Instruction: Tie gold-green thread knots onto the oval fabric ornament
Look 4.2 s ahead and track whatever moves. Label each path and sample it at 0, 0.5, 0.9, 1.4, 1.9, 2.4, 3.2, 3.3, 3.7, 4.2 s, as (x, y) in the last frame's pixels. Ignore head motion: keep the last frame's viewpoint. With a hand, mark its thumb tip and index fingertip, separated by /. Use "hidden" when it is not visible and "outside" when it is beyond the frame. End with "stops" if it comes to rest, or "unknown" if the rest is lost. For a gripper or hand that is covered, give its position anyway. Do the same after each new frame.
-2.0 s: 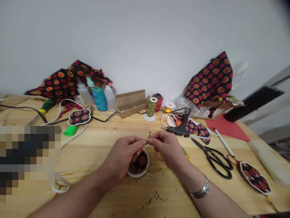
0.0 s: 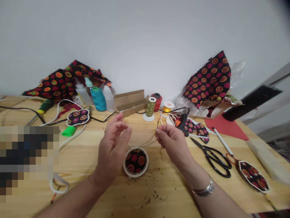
gold-green thread: (155, 138) (148, 141) (148, 141) (148, 141) (146, 141) (143, 138) (144, 137) (146, 137) (147, 140) (148, 140)
left hand: (131, 129)/(132, 128) (143, 137)/(148, 133) (148, 143)/(151, 141) (148, 142)/(150, 145) (146, 141)/(146, 144) (142, 135)/(143, 141) (143, 136)/(142, 141) (144, 136)/(144, 140) (146, 140)/(148, 145) (147, 141)/(149, 146)
right hand: (155, 130)/(157, 134) (148, 137)/(150, 141) (147, 138)/(149, 142) (146, 138)/(149, 142) (147, 137)/(146, 141) (149, 141)/(148, 145) (150, 133)/(148, 134) (147, 135)/(145, 136) (146, 136)/(147, 140) (148, 136)/(150, 140)

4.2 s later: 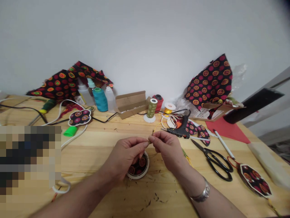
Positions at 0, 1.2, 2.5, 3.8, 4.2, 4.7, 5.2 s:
gold-green thread: (150, 141) (150, 143) (150, 143) (156, 140) (149, 143) stops
left hand: (149, 143)/(150, 147) (151, 144)/(151, 147) (149, 145)/(145, 157) (135, 132)/(135, 138) (143, 137)/(147, 132) (149, 149)/(150, 138) (151, 145)/(152, 145)
right hand: (150, 138)/(152, 142) (149, 137)/(150, 142) (150, 139)/(151, 144) (155, 131)/(157, 137) (150, 140)/(150, 143) stops

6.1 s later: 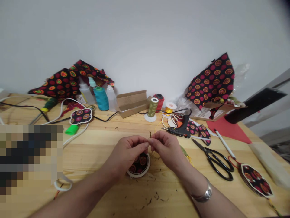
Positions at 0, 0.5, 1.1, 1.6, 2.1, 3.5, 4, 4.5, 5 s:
gold-green thread: (150, 142) (149, 142) (147, 139) (142, 139) (146, 138) (147, 141) (149, 142) (150, 140) (152, 141)
left hand: (149, 144)/(150, 148) (149, 144)/(150, 148) (145, 139)/(146, 144) (143, 136)/(144, 142) (145, 138)/(142, 143) (148, 141)/(144, 150) (149, 142)/(145, 151) (148, 140)/(146, 148) (149, 149)/(151, 149)
right hand: (148, 140)/(151, 143) (147, 140)/(150, 143) (152, 136)/(149, 140) (144, 155)/(143, 159) (155, 134)/(153, 137) (146, 142)/(146, 142) (148, 140)/(150, 143) (153, 136)/(153, 140) (153, 135)/(153, 139)

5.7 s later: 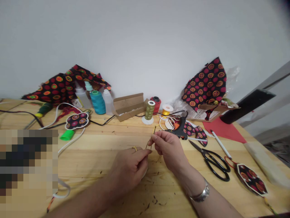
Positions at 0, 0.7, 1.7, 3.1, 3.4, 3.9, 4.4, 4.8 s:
round black patterned fabric ornament with white trim: (136, 180) (137, 204) (145, 201) (144, 154) stops
gold-green thread: (150, 142) (158, 143) (159, 149) (151, 141) (148, 141) (148, 143) stops
left hand: (145, 157)/(152, 157) outside outside/(160, 214) (150, 144)/(154, 143) (149, 144)/(151, 146) (150, 144)/(150, 148) (148, 145)/(149, 149) (147, 143)/(148, 147)
right hand: (152, 135)/(153, 140) (160, 128)/(162, 134) (159, 130)/(160, 134) (149, 139)/(152, 144) (147, 140)/(150, 145) (146, 142)/(150, 144) (146, 141)/(146, 144) (148, 139)/(146, 145)

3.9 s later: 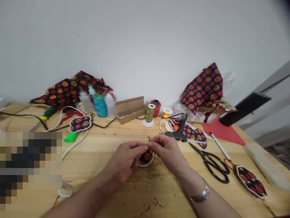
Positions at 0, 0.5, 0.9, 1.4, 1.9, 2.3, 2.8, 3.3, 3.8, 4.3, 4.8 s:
gold-green thread: (149, 145) (148, 145) (148, 145) (148, 146) (148, 146) (147, 146) (147, 146) (148, 148) (150, 147) (151, 149) (151, 150)
left hand: (150, 146)/(151, 150) (149, 147)/(150, 151) (148, 145)/(149, 149) (149, 147)/(152, 149) (149, 147)/(151, 151) (148, 149)/(151, 152) (147, 149)/(150, 153) (150, 149)/(150, 152) (150, 148)/(152, 152) (152, 151)/(153, 156) (151, 153)/(152, 158)
right hand: (147, 144)/(151, 146) (147, 143)/(147, 146) (149, 141)/(147, 147) (147, 143)/(147, 148) (147, 144)/(146, 148) (147, 145)/(146, 151) (147, 147)/(144, 151) (148, 147)/(145, 150) (150, 144)/(151, 145) (152, 149)/(153, 148) (151, 152)/(153, 150)

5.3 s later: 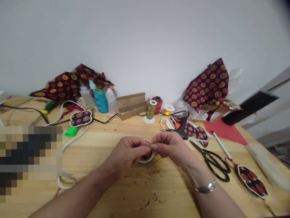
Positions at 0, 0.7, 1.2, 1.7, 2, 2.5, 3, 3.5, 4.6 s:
gold-green thread: (151, 146) (151, 147) (151, 148) (149, 139) (144, 137) (142, 136) (147, 139) (151, 140) (151, 142)
left hand: (151, 148)/(151, 153) (153, 147)/(148, 155) (153, 150)/(147, 156) (148, 138)/(148, 144) (144, 135)/(143, 143) (143, 135)/(137, 142) (147, 138)/(148, 144) (152, 142)/(155, 149) (152, 142)/(154, 148)
right hand: (151, 148)/(152, 147) (151, 150)/(152, 147) (152, 150)/(151, 148) (151, 141)/(147, 142) (149, 144)/(147, 150) (143, 156)/(141, 158) (148, 138)/(148, 140) (151, 135)/(151, 139) (152, 136)/(154, 143)

